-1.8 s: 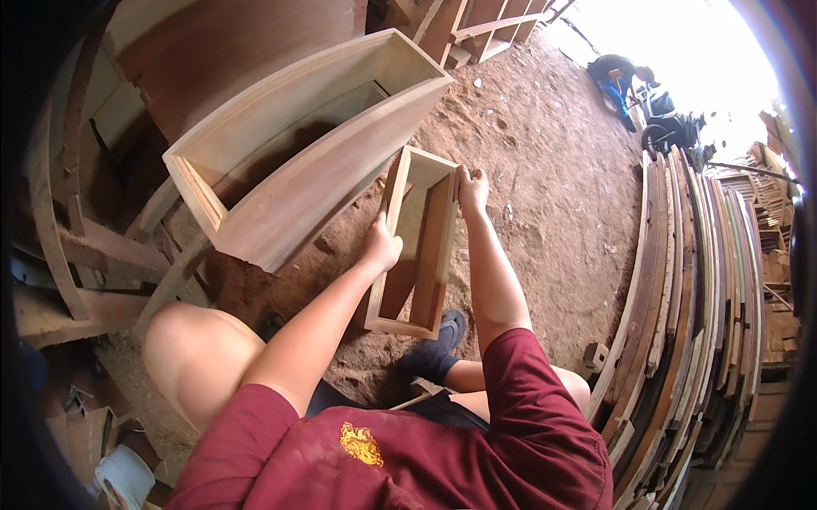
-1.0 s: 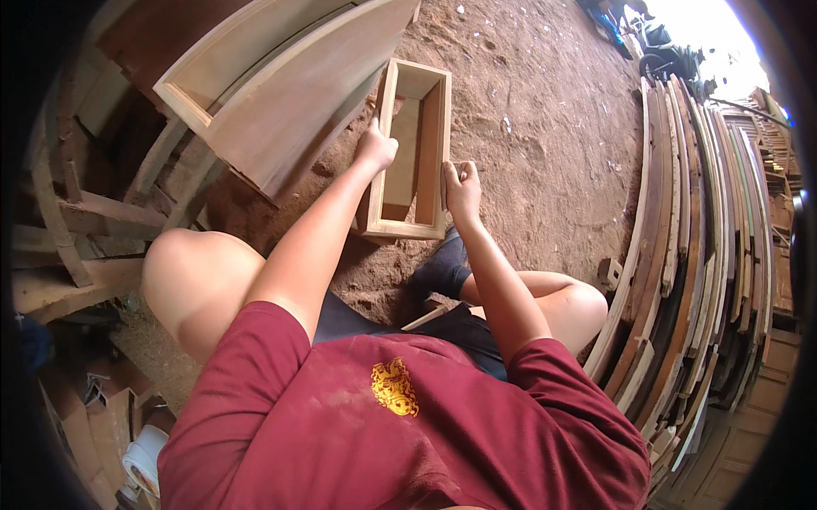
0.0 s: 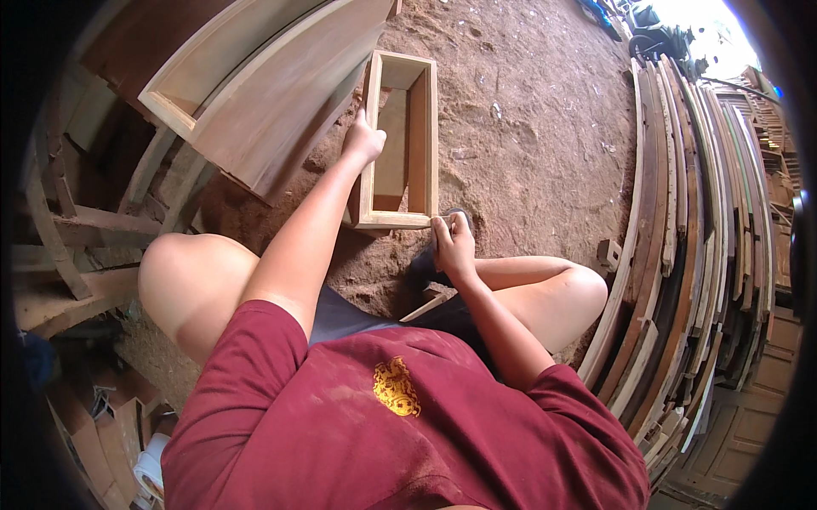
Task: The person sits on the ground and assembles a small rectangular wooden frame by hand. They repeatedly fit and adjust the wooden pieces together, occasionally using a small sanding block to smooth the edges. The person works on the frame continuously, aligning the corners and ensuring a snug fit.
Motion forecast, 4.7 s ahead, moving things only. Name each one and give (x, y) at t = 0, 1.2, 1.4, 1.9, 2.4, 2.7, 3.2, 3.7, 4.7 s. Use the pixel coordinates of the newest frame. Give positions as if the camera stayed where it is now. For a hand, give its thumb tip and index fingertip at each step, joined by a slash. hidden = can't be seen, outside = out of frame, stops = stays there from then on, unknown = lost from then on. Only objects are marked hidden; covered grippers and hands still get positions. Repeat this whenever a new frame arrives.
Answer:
small sanding block: (437, 237) (434, 191) (430, 195) (434, 155) (432, 82) (437, 80) (436, 139) (432, 215) (438, 78)
right hand: (438, 217)/(447, 226) (435, 174)/(447, 182) (431, 178)/(444, 184) (439, 131)/(441, 139) (436, 62)/(440, 73) (439, 60)/(440, 72) (443, 117)/(441, 121) (438, 195)/(444, 186) (439, 59)/(446, 65)

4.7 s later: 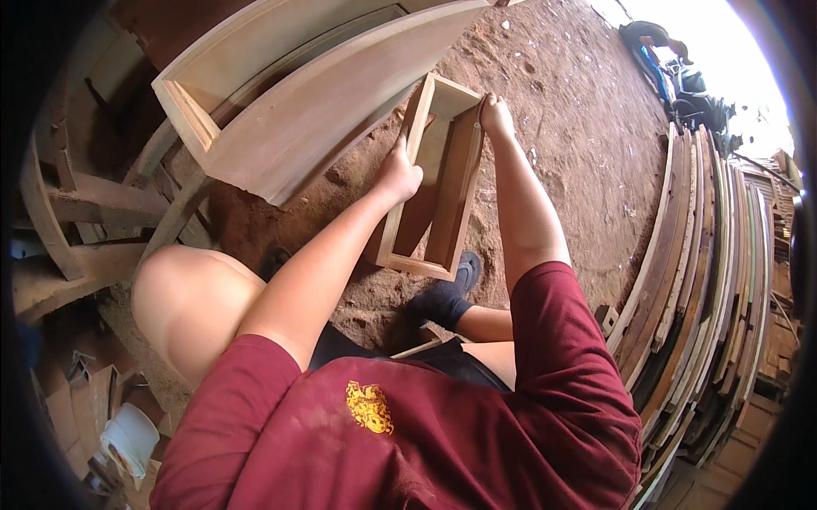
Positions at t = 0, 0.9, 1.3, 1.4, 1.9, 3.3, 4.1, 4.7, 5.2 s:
small sanding block: (483, 112) (442, 270) (452, 260) (452, 264) (451, 264) (482, 252) (457, 262) (458, 250) (461, 243)
left hand: (411, 166)/(396, 131) (416, 162)/(397, 127) (416, 163)/(397, 127) (416, 164)/(399, 127) (416, 163)/(400, 127) (442, 254)/(434, 235) (419, 189)/(396, 140) (404, 191)/(396, 146) (404, 192)/(396, 151)
right hand: (489, 93)/(493, 99) (448, 254)/(468, 237) (457, 249)/(470, 235) (456, 253)/(471, 236) (453, 254)/(475, 237) (478, 251)/(479, 253) (454, 265)/(462, 264) (452, 263)/(453, 246) (457, 244)/(470, 238)

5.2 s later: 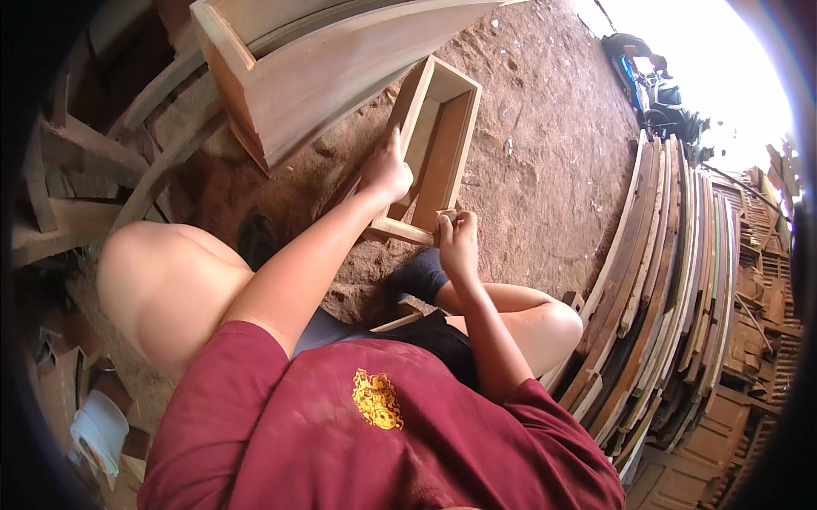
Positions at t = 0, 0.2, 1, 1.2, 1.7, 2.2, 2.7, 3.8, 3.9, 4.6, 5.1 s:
small sanding block: (447, 217) (450, 208) (464, 92) (471, 97) (453, 163) (441, 237) (467, 155) (519, 230) (518, 226) (422, 164) (413, 167)
left hand: (396, 164)/(391, 124) (399, 167)/(393, 128) (393, 172)/(382, 131) (394, 168)/(386, 128) (397, 163)/(388, 123) (401, 165)/(393, 123) (404, 162)/(398, 124) (407, 153)/(444, 123) (407, 151)/(445, 124) (382, 158)/(428, 138) (376, 170)/(425, 152)
right hand: (444, 217)/(455, 213) (453, 204)/(453, 199) (473, 76)/(467, 89) (476, 82)/(473, 92) (462, 145)/(457, 146) (447, 223)/(456, 213) (452, 161)/(474, 146) (521, 218)/(521, 214) (514, 217)/(518, 211) (415, 168)/(415, 157) (390, 177)/(402, 159)

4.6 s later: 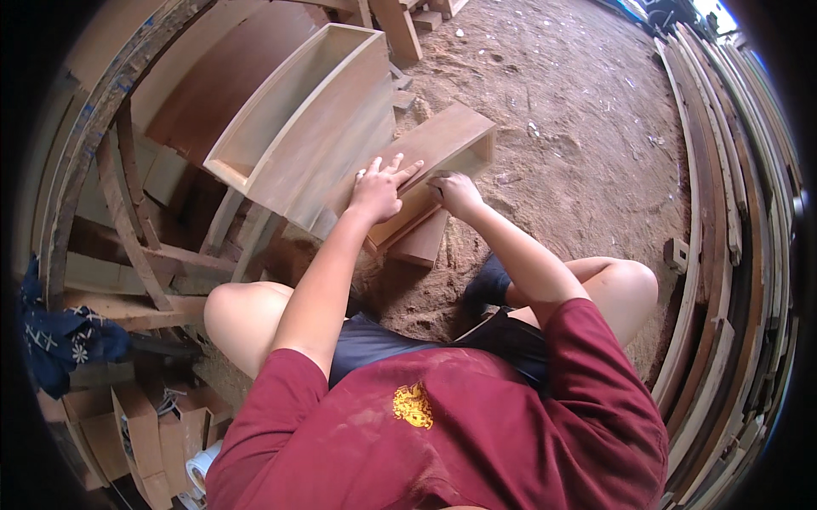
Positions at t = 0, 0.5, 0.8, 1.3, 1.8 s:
left hand: (393, 197)/(419, 164) (393, 209)/(424, 176) (402, 213)/(428, 181) (414, 215)/(416, 175) (417, 216)/(419, 175)
right hand: (433, 192)/(431, 184) (422, 210)/(428, 191) (435, 207)/(437, 188) (424, 207)/(429, 183) (421, 215)/(426, 196)

